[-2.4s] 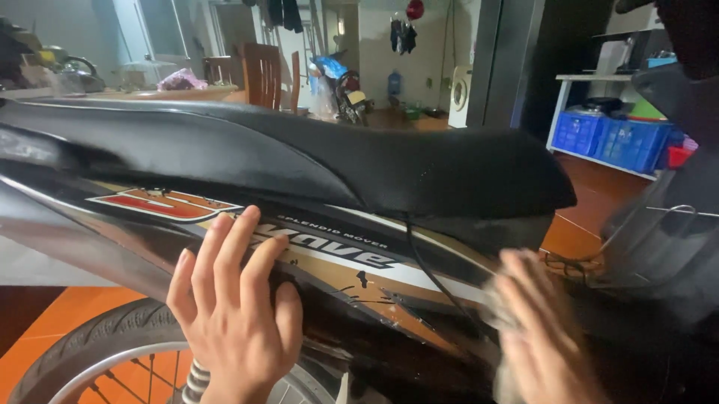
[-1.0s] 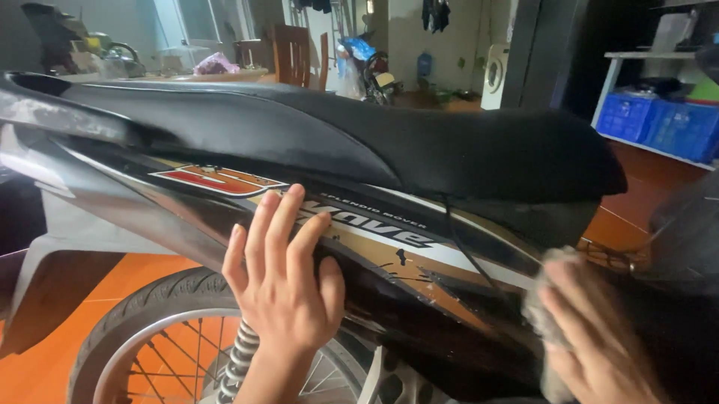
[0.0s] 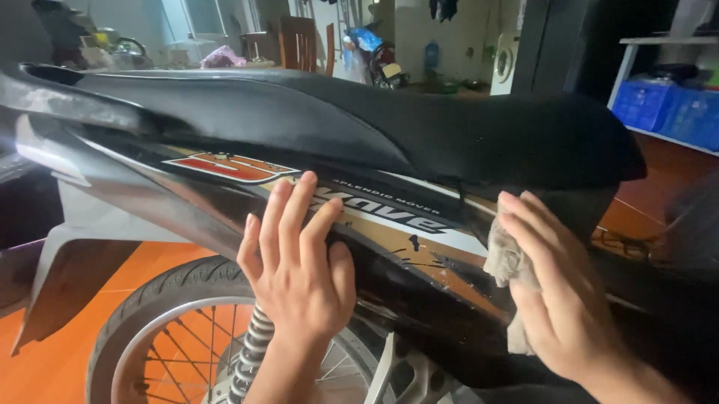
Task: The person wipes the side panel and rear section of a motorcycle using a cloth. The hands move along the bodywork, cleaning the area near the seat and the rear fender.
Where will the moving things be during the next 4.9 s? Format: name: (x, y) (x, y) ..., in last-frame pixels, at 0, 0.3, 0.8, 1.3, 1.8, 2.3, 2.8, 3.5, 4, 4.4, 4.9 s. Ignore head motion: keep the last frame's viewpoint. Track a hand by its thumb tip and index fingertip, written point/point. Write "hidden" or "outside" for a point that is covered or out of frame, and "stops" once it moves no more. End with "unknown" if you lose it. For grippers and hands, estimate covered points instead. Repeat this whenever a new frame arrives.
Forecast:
beige cleaning cloth: (512, 269) (563, 304) (551, 296) (548, 303) (577, 323) (606, 330) (619, 333) (532, 299) (519, 288) (601, 324) (635, 332)
right hand: (523, 274)/(511, 220) (572, 307)/(566, 254) (558, 297)/(551, 246) (569, 295)/(557, 246) (585, 317)/(575, 263) (616, 328)/(604, 269) (630, 334)/(616, 277) (553, 297)/(547, 244) (539, 293)/(529, 237) (612, 323)/(601, 267) (646, 339)/(630, 284)

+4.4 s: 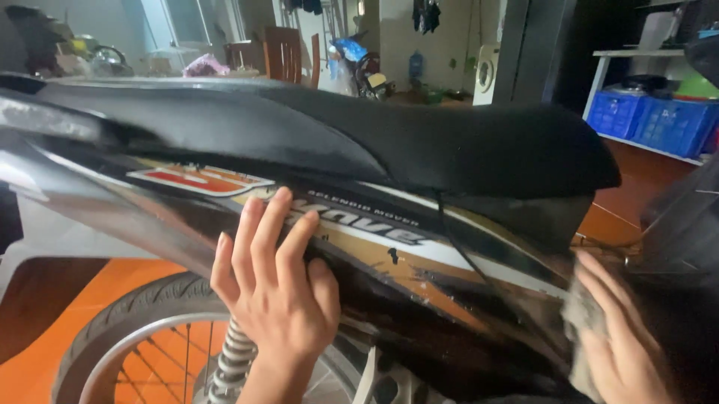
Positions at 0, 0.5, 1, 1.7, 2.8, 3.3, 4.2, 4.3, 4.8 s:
beige cleaning cloth: (582, 325) (615, 332) (587, 339) (629, 338) (621, 335) (613, 342) (505, 287) (486, 285) (503, 293)
right hand: (593, 324)/(580, 268) (626, 338)/(609, 284) (603, 336)/(580, 280) (636, 340)/(614, 288) (633, 336)/(607, 283) (623, 338)/(601, 286) (520, 285)/(504, 230) (493, 283)/(472, 226) (519, 292)/(503, 239)

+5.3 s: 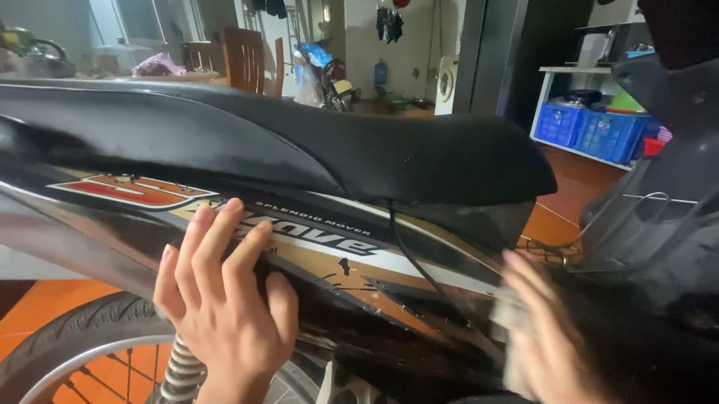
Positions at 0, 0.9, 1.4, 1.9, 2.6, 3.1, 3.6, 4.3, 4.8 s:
beige cleaning cloth: (512, 328) (501, 311) (467, 307) (452, 304) (520, 328) (470, 310) (480, 306) (459, 307) (475, 310)
right hand: (521, 323)/(505, 274) (511, 316)/(490, 261) (486, 307)/(459, 254) (466, 298)/(440, 250) (534, 328)/(512, 278) (480, 299)/(459, 250) (494, 300)/(478, 249) (475, 304)/(454, 248) (484, 308)/(468, 256)

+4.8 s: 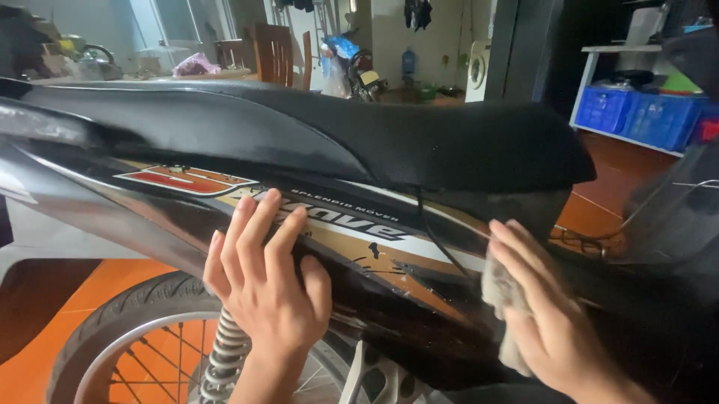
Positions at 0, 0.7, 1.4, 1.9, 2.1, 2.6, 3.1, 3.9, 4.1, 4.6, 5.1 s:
beige cleaning cloth: (504, 297) (539, 315) (600, 326) (374, 269) (392, 255) (424, 277) (368, 264) (232, 230) (310, 253) (299, 241) (375, 255)
left hand: (303, 255)/(302, 212) (306, 255)/(304, 212) (302, 257)/(302, 212) (287, 247)/(292, 211) (363, 255)/(356, 202) (392, 266)/(385, 250) (509, 324)/(477, 240) (295, 236)/(234, 184) (379, 269)/(349, 205) (384, 261)/(335, 194) (421, 278)/(393, 211)
right hand: (514, 296)/(498, 244) (549, 309)/(532, 257) (611, 328)/(590, 279) (385, 268)/(360, 209) (371, 277)/(413, 174) (448, 281)/(465, 238) (470, 281)/(492, 221) (433, 298)/(471, 225) (428, 300)/(474, 223) (424, 273)/(445, 205) (448, 269)/(456, 211)

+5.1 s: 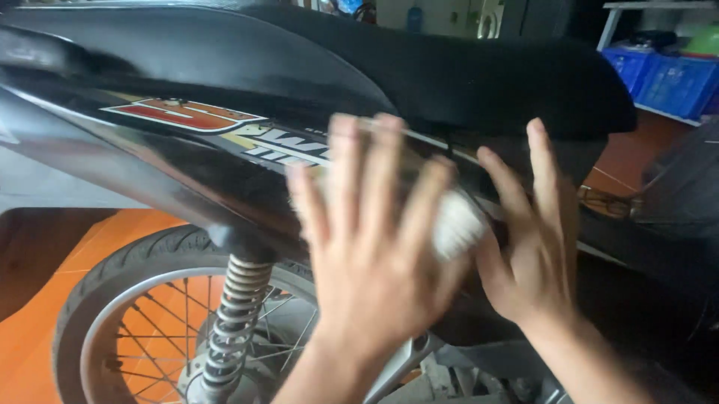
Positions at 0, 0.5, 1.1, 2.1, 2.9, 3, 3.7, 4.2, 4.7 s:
beige cleaning cloth: (395, 202) (395, 194) (261, 163) (233, 170) (257, 183) (147, 161) (187, 161) (269, 155) (354, 178)
left hand: (445, 228)/(420, 150) (438, 225)/(430, 160) (323, 166)/(296, 114) (277, 187)/(243, 133) (296, 215)/(274, 150) (198, 180)/(174, 131) (247, 178)/(174, 120) (306, 155)/(285, 119) (397, 207)/(381, 148)
right hand: (476, 219)/(486, 155) (495, 220)/(511, 162) (501, 225)/(518, 165) stops

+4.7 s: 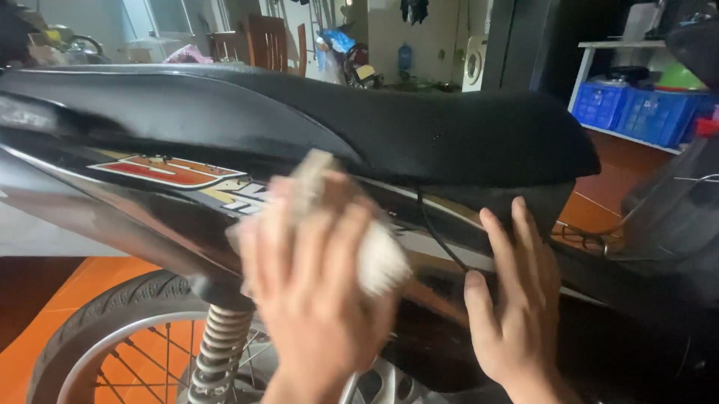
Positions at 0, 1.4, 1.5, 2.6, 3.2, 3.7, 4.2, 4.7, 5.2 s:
beige cleaning cloth: (328, 230) (301, 226) (265, 215) (264, 220) (339, 241) (303, 225) (279, 224) (369, 266) (315, 241)
left hand: (370, 256)/(352, 202) (335, 264)/(325, 202) (304, 244)/(292, 191) (315, 212)/(291, 192) (377, 258)/(358, 218) (332, 235)/(319, 203) (329, 277)/(272, 174) (447, 290)/(420, 220) (400, 255)/(337, 192)

